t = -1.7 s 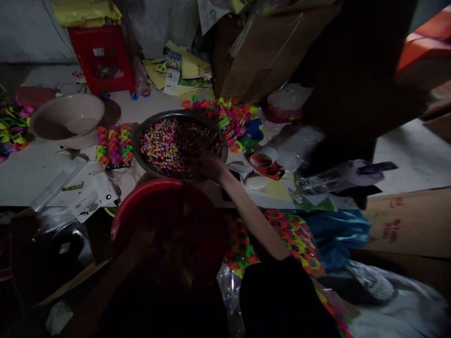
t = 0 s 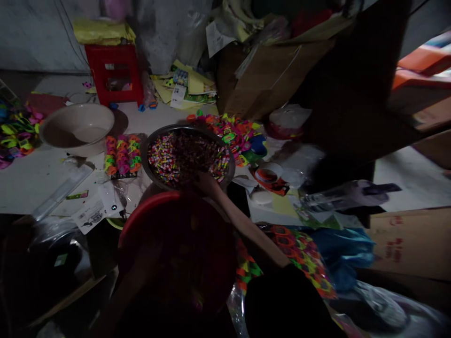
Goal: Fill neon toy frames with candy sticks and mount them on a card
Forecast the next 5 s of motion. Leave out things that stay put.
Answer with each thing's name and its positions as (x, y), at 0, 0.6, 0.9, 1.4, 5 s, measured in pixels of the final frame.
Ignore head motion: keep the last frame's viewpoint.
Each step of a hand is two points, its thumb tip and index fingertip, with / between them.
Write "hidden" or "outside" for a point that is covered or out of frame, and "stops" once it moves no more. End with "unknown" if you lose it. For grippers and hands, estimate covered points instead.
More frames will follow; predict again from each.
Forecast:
right hand: (194, 182)/(194, 176) (183, 165)/(182, 163) (184, 152)/(185, 151) (176, 147)/(177, 148) unknown

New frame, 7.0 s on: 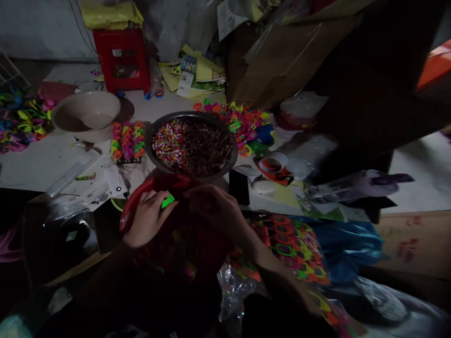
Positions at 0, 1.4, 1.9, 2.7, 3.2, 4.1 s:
handful of candy sticks: hidden hidden (240, 151) (181, 213) (178, 221) hidden
neon green toy frame: (167, 201) (172, 218) hidden hidden hidden hidden
left hand: (174, 203)/(171, 199) (171, 215)/(172, 209) (148, 221)/(150, 213) (167, 219)/(162, 218) (166, 218)/(164, 213) (169, 222)/(171, 209)
right hand: (198, 201)/(190, 193) (192, 216)/(189, 212) (229, 151)/(230, 148) (185, 218)/(173, 210) (182, 225)/(170, 218) unknown

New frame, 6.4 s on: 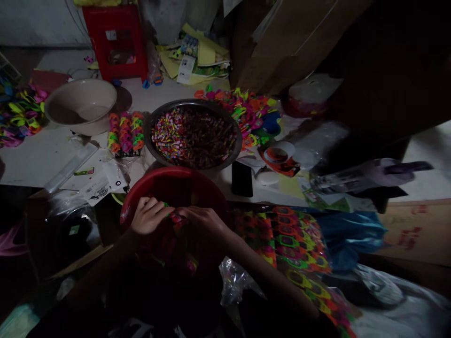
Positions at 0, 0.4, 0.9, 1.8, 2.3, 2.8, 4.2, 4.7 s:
handful of candy sticks: (178, 219) (251, 170) (209, 187) (181, 216) (216, 187) (248, 161) (184, 210) hidden
neon green toy frame: (166, 207) (222, 156) hidden hidden hidden hidden hidden hidden
neon pink toy frame: hidden hidden (165, 204) (172, 208) (187, 193) hidden hidden hidden
neon orange toy frame: hidden hidden hidden hidden hidden hidden (168, 204) (190, 207)
left hand: (170, 212)/(173, 208) (163, 207)/(160, 195) (169, 206)/(168, 203) (171, 208)/(169, 207) (165, 210)/(165, 194) (149, 207)/(148, 202) (167, 210)/(172, 210) (173, 215)/(174, 200)
right hand: (180, 222)/(178, 222) (241, 169)/(241, 172) (206, 189)/(204, 186) (191, 219)/(177, 212) (222, 189)/(215, 188) (235, 158)/(236, 157) (179, 217)/(179, 216) (210, 204)/(211, 210)

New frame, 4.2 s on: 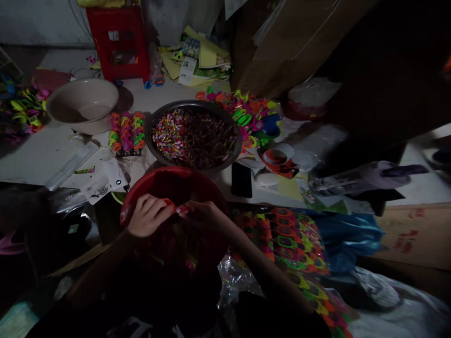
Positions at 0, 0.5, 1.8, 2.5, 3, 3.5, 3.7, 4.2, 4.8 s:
handful of candy sticks: (184, 209) hidden (192, 199) (186, 208) (186, 211) (200, 207) (201, 205) hidden hidden
neon orange toy frame: (168, 203) (190, 207) hidden hidden hidden hidden hidden hidden hidden
neon pink toy frame: hidden hidden (175, 200) (171, 206) (172, 210) (176, 215) (176, 216) (185, 200) hidden
left hand: (168, 209)/(173, 209) (173, 214)/(174, 199) (177, 204)/(176, 200) (175, 207)/(172, 202) (177, 210)/(177, 200) (180, 215)/(181, 204) (179, 213)/(179, 208) (167, 213)/(168, 195) (159, 218)/(154, 213)
right hand: (179, 216)/(179, 215) (210, 204)/(211, 209) (190, 205)/(184, 198) (188, 215)/(178, 208) (185, 216)/(184, 215) (185, 216)/(188, 219) (186, 216)/(186, 218) (204, 197)/(209, 199) (204, 184)/(204, 179)

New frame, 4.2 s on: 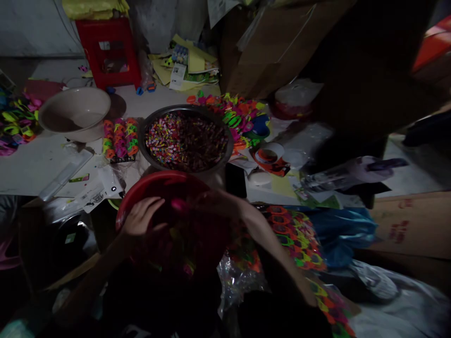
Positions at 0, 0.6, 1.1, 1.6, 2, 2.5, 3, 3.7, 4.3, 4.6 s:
handful of candy sticks: hidden hidden (180, 210) (180, 209) (178, 208) (176, 209) (174, 217) (171, 224) (229, 165) (265, 130)
neon green toy frame: hidden hidden (162, 216) (158, 208) (156, 206) (157, 209) hidden hidden (173, 211) (259, 85)
neon orange toy frame: hidden hidden (159, 210) (168, 210) (169, 204) (160, 215) (164, 220) hidden hidden (151, 205)
left hand: (162, 218)/(162, 200) (156, 224)/(151, 218) (166, 220)/(165, 208) (167, 221)/(162, 202) (165, 215)/(158, 198) (166, 216)/(167, 199) (169, 221)/(177, 198) (164, 220)/(176, 204) (153, 218)/(168, 211) (147, 210)/(148, 205)
right hand: (198, 201)/(203, 203) (197, 188)/(197, 183) (175, 213)/(171, 208) (172, 213)/(178, 214) (172, 211)/(177, 214) (174, 215)/(172, 208) (172, 219)/(165, 213) (171, 227)/(162, 215) (190, 212)/(192, 218) (259, 129)/(247, 131)

